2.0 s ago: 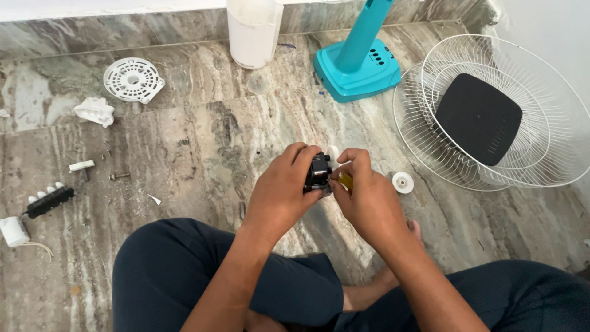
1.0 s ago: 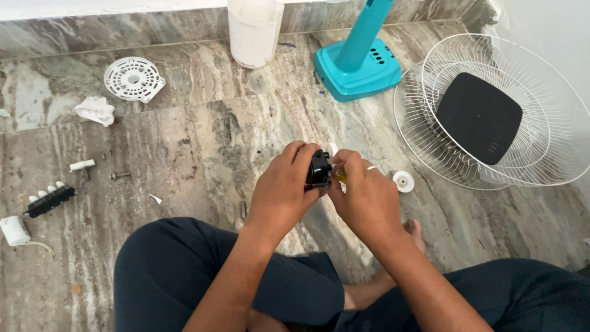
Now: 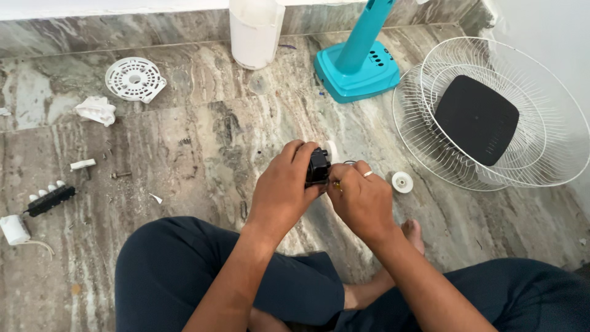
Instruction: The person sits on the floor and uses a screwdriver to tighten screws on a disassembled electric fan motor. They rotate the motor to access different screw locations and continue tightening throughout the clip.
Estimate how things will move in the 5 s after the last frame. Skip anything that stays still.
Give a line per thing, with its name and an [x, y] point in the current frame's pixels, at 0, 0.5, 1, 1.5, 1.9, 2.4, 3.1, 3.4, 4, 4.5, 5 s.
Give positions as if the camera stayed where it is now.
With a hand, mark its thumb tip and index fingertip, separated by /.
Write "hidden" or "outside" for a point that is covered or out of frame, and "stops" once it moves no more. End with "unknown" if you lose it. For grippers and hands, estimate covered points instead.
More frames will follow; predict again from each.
yellow-handled screwdriver: [337, 185] [345, 194] [376, 181] [387, 185] [379, 152] [358, 160] [362, 157] [351, 162] [350, 165] stops
right hand: [331, 180]/[335, 174] [332, 182]/[339, 183] [355, 173]/[359, 166] [389, 145]/[392, 150] [376, 159]/[404, 128] [354, 170]/[371, 131] [352, 168]/[371, 134] [345, 172]/[360, 137] [345, 171]/[354, 145] [349, 171]/[354, 142] [359, 169]/[362, 146]

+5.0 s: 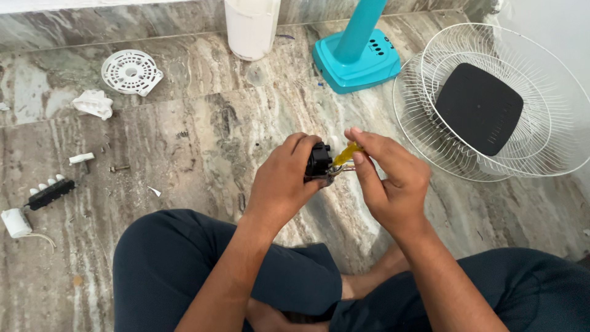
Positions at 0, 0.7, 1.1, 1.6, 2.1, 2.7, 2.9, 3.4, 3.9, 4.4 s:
yellow-handled screwdriver: [345, 155] [348, 157] [345, 149] [350, 149] [343, 151] [347, 148] [348, 149] [347, 150] [338, 150] [341, 143]
right hand: [354, 156]/[355, 133] [352, 149]/[366, 144] [345, 151]/[347, 127] [340, 150]/[355, 132] [345, 154]/[336, 122] [346, 155]/[345, 118] [346, 153]/[346, 123] [349, 153]/[343, 124] [330, 158]/[333, 125] [333, 157]/[340, 127]

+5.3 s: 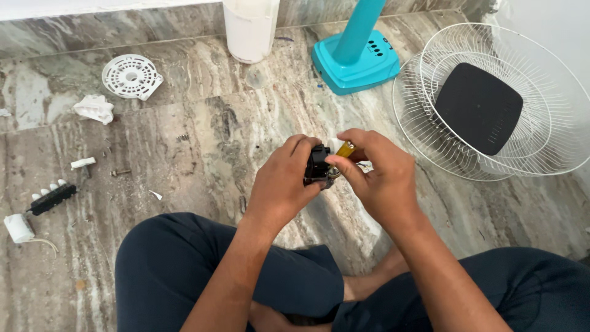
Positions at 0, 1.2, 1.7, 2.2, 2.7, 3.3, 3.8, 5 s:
right hand: [328, 161]/[339, 132] [330, 157]/[340, 128] [338, 161]/[331, 139] [336, 158]/[329, 130] [341, 159]/[335, 121] [330, 160]/[330, 125] [330, 162]/[338, 133] [330, 166]/[328, 137]

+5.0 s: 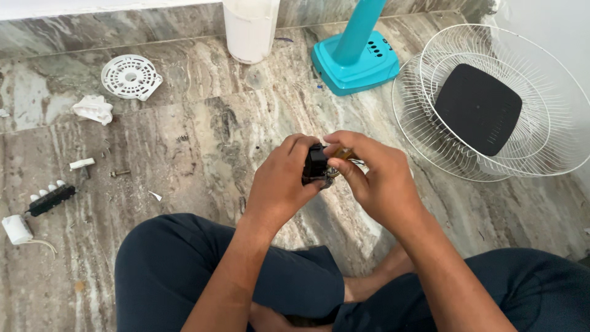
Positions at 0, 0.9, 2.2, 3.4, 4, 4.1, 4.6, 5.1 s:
black and grey fan motor: [316, 165] [315, 165] [320, 171] [305, 162] [301, 162] [300, 162] [309, 164] [316, 168]
yellow-handled screwdriver: [341, 155] [343, 151] [344, 151] [352, 154] [336, 203] [336, 203] [364, 156] [358, 156]
left hand: [322, 185]/[314, 144] [320, 184]/[313, 142] [324, 189]/[322, 148] [310, 176]/[300, 135] [299, 172]/[295, 135] [297, 173]/[295, 135] [304, 176]/[304, 137] [312, 181]/[316, 141]
right hand: [331, 166]/[328, 137] [336, 158]/[337, 122] [331, 158]/[342, 135] [342, 157]/[358, 147] [334, 196]/[312, 167] [333, 200]/[312, 167] [347, 165]/[361, 134] [343, 164]/[358, 144]

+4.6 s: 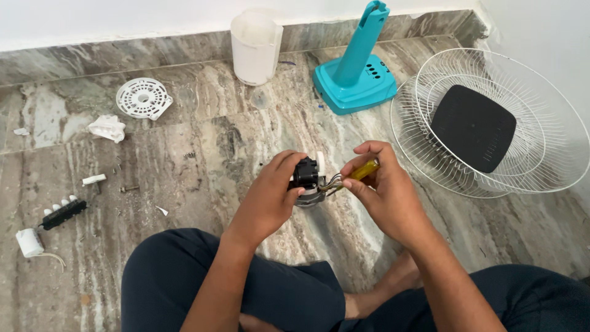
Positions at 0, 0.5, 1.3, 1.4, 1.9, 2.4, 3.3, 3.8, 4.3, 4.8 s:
black and grey fan motor: [308, 180] [314, 184] [321, 187] [320, 186] [318, 185] [319, 185] [321, 187] [323, 189] [312, 192] [308, 191]
yellow-handled screwdriver: [360, 172] [355, 172] [350, 170] [347, 172] [345, 170] [345, 168] [348, 165] [350, 167] [376, 191] [344, 219]
left hand: [304, 192]/[304, 155] [311, 196]/[315, 159] [316, 199]/[320, 163] [315, 199]/[319, 162] [314, 196]/[317, 160] [315, 196]/[318, 160] [317, 198]/[321, 163] [317, 200]/[323, 164] [312, 205]/[310, 171] [310, 209]/[298, 174]
right hand: [344, 181]/[357, 152] [340, 180]/[354, 162] [336, 180]/[340, 148] [344, 174]/[339, 144] [333, 174]/[341, 163] [336, 178]/[332, 146] [331, 174]/[348, 155] [331, 173]/[351, 158] [362, 189]/[359, 178] [320, 231]/[329, 185]

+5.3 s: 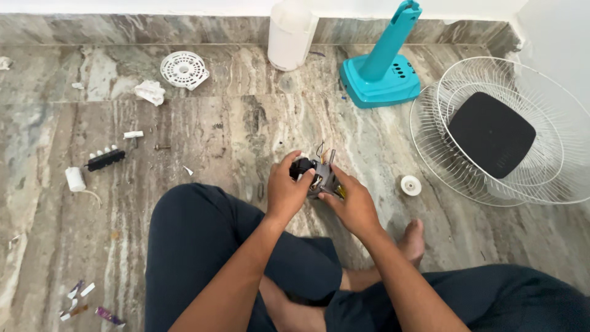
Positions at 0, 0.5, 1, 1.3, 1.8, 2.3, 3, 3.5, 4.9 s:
black and grey fan motor: [313, 175] [321, 168] [320, 168] [314, 161] [314, 161] [314, 161] [314, 161] [314, 161] [339, 169]
yellow-handled screwdriver: [341, 191] [348, 179] [356, 163] [351, 152] [253, 118] [235, 120] [215, 101] [280, 112] [365, 191]
left hand: [312, 170]/[300, 151] [313, 167]/[305, 152] [296, 152]/[291, 146] [248, 124]/[247, 118] [188, 100]/[191, 100] [183, 105]/[183, 102] [194, 103]/[194, 99] [221, 98]/[218, 92] [327, 181]/[325, 156]
right hand: [321, 196]/[333, 164] [329, 183]/[339, 158] [336, 160]/[343, 146] [330, 144]/[333, 138] [236, 119]/[237, 117] [222, 122]/[224, 119] [208, 105]/[211, 102] [266, 114]/[270, 111] [351, 189]/[356, 186]

